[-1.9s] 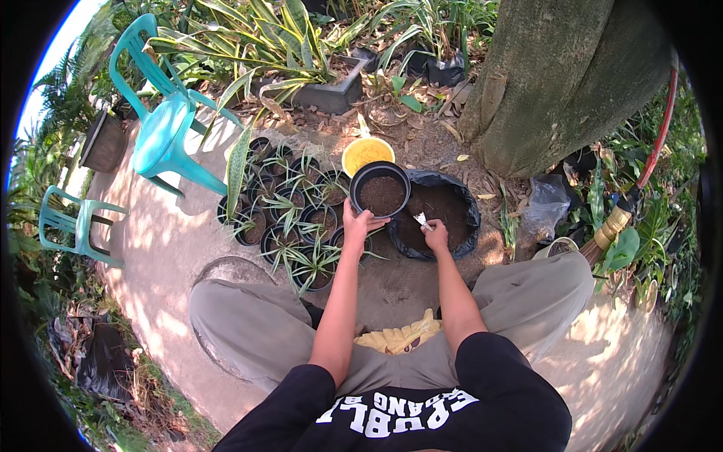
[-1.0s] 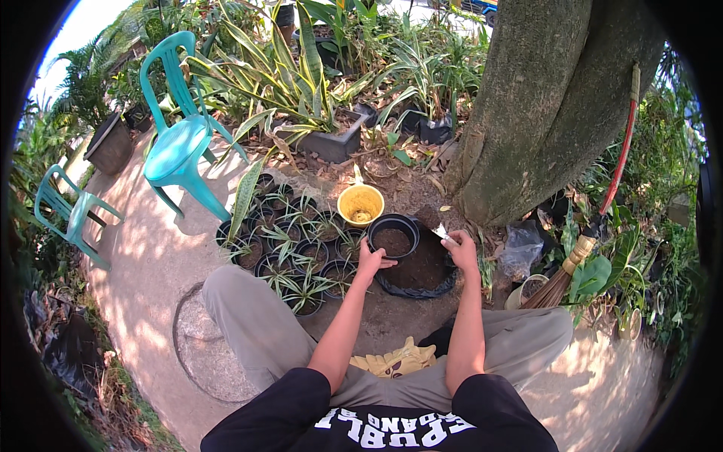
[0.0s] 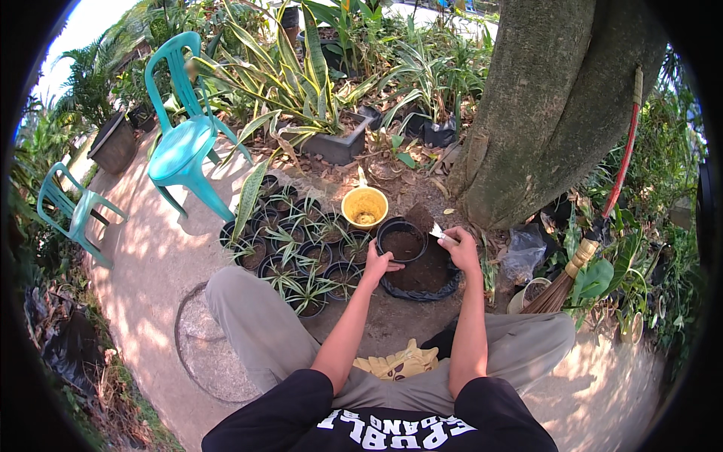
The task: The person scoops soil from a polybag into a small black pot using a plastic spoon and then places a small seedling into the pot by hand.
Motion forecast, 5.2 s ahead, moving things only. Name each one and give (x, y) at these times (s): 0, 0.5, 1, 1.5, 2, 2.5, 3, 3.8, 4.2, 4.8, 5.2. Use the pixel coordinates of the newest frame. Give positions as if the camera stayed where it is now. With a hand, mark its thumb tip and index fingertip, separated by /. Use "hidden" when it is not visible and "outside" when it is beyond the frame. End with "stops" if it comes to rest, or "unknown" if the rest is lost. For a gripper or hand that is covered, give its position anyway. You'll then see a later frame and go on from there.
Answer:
small black plastic pot: (401, 241) (401, 240) (400, 240) (391, 235) (394, 239) (386, 233) (383, 233) (363, 234) (362, 235) (374, 233) (383, 235)
white-handled scraper scoop: (436, 231) (432, 231) (430, 231) (425, 225) (425, 224) (430, 231) (424, 258) (405, 278) (400, 270) (414, 257) (435, 239)
left hand: (391, 257)/(381, 239) (390, 256)/(380, 239) (389, 255)/(380, 238) (384, 252)/(373, 237) (387, 257)/(373, 242) (378, 252)/(367, 238) (374, 252)/(364, 239) (354, 253)/(344, 239) (352, 254)/(341, 239) (364, 252)/(354, 237) (373, 253)/(363, 238)
right hand: (441, 241)/(447, 234) (439, 242)/(444, 234) (437, 242)/(443, 234) (437, 240)/(443, 231) (437, 241)/(443, 233) (436, 248)/(441, 243) (431, 271)/(437, 267) (410, 289)/(416, 284) (401, 280)/(408, 276) (418, 270)/(424, 265) (442, 253)/(449, 248)

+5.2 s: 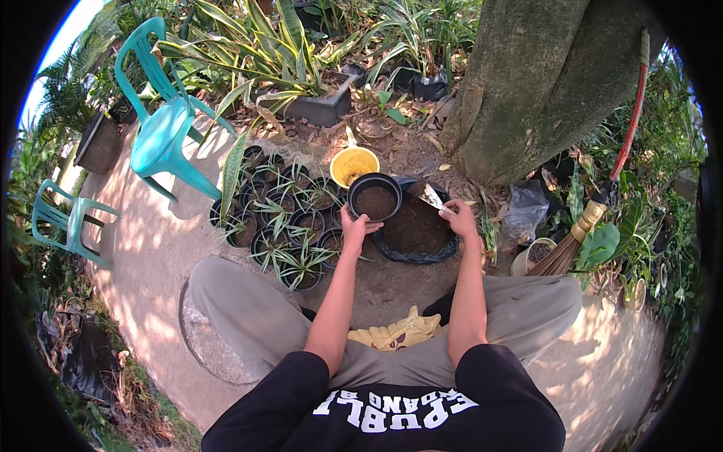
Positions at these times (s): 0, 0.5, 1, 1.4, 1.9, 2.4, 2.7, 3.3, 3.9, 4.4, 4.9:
small black plastic pot: (375, 198) (383, 199) (387, 201) (393, 204) (398, 208) (403, 224) (406, 235) (401, 240) stops
white-handled scraper scoop: (432, 198) (418, 183) (417, 180) (420, 180) (415, 190) (420, 224) (418, 236) (404, 244) (399, 241) stops
left hand: (366, 217)/(355, 202) (373, 217)/(362, 201) (376, 218)/(366, 201) (382, 224)/(372, 205) (386, 227)/(376, 206) (391, 241)/(383, 219) (394, 252)/(390, 225) (393, 257)/(386, 233) (399, 254)/(378, 227) (403, 264)/(378, 228) (403, 265)/(378, 229)
right hand: (440, 213)/(447, 207) (432, 199)/(437, 189) (430, 195)/(436, 183) (431, 196)/(437, 185) (430, 204)/(436, 195) (432, 226)/(437, 228) (425, 237)/(433, 236) (409, 242)/(416, 237) (402, 243)/(410, 233) (409, 234)/(406, 228) (403, 222)/(398, 216)

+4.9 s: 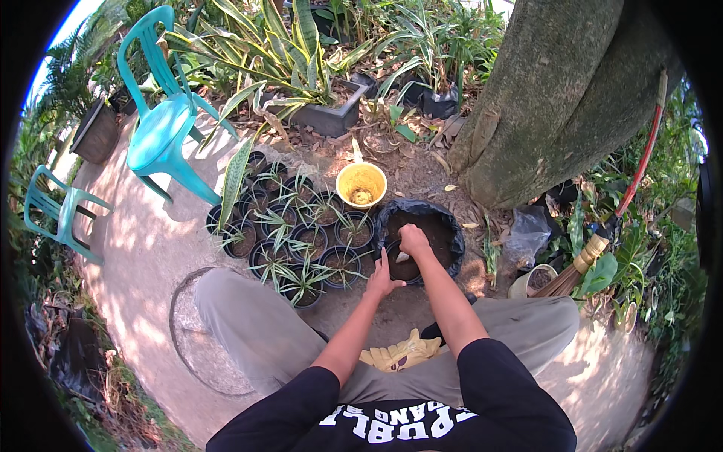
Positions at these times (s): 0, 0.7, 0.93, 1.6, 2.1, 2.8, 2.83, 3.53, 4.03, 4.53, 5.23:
right hand: (406, 243)/(401, 236) (410, 272)/(409, 267) (410, 276)/(410, 270) (408, 255)/(404, 252) (404, 249)/(400, 248) (407, 259)/(409, 255) (407, 258)/(409, 255) (408, 266)/(413, 261) (410, 269)/(413, 264) (411, 265)/(412, 262) (406, 247)/(408, 242)

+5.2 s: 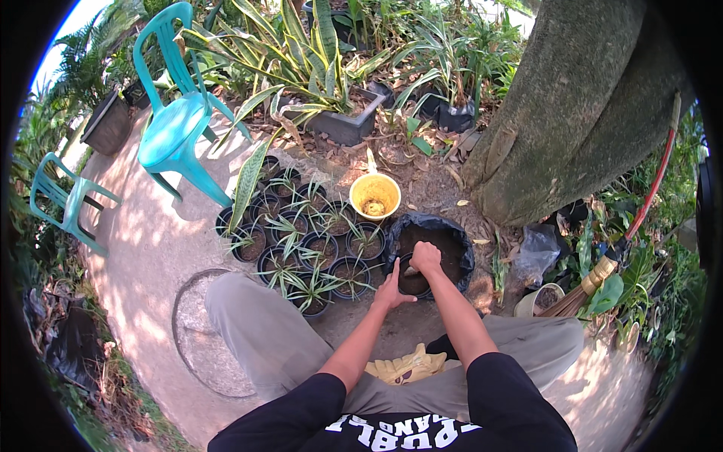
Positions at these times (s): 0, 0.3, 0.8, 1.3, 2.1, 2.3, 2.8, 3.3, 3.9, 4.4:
right hand: (417, 261)/(420, 256) (417, 269)/(420, 262) (419, 287)/(421, 281) (421, 276)/(422, 273) (416, 270)/(417, 268) (421, 278)/(421, 274) (424, 282)/(424, 280) (419, 275)/(419, 271) (417, 280)/(419, 273) (419, 274)/(420, 270)

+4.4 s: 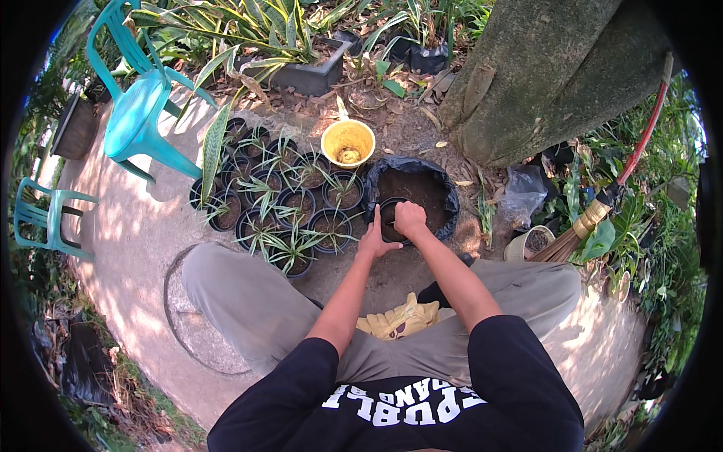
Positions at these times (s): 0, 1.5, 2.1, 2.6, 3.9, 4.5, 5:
white-handled scraper scoop: (393, 223) (439, 208) (430, 222) (429, 234) stops
small striped-leaf seedling bunch: (486, 212) (486, 212) (486, 212) (484, 216) (489, 211) (416, 170) (404, 173)
left hand: (401, 248)/(374, 205) (401, 234)/(377, 202) (423, 231)/(422, 222) (459, 233)/(458, 225) (461, 223)/(459, 216) (411, 180)/(409, 174) (388, 183)/(387, 174)
right hand: (402, 220)/(402, 216) (435, 212)/(441, 211) (421, 230)/(425, 226) (476, 239)/(483, 239) (485, 215)/(481, 221) (408, 190)/(407, 189) (392, 190)/(392, 187)

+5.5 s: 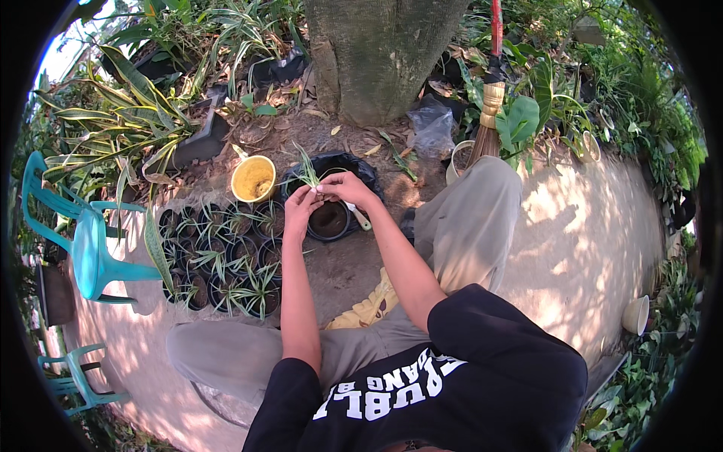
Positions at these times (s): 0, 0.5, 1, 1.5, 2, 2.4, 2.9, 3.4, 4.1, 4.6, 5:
small striped-leaf seedling bunch: (310, 175) (306, 173) (299, 171) (291, 174) (289, 178) (294, 176) (305, 172) (317, 174) (323, 181) (323, 195) (315, 206)
left hand: (313, 190)/(315, 186) (303, 183)/(304, 178) (299, 184)/(300, 180) (307, 187)/(305, 181) (303, 187)/(300, 183) (304, 188)/(303, 188) (311, 191)/(309, 190) (319, 202)/(316, 198) (322, 209)/(321, 204) (320, 220)/(316, 207) (322, 226)/(320, 215)
right hand: (320, 187)/(319, 188) (311, 177)/(311, 178) (313, 170)/(312, 168) (311, 187)/(310, 181) (309, 188)/(309, 181) (308, 189)/(312, 182) (308, 192)/(308, 190) (313, 191)/(315, 193) (324, 194)/(326, 195) (331, 205)/(335, 203) (333, 215)/(333, 210)

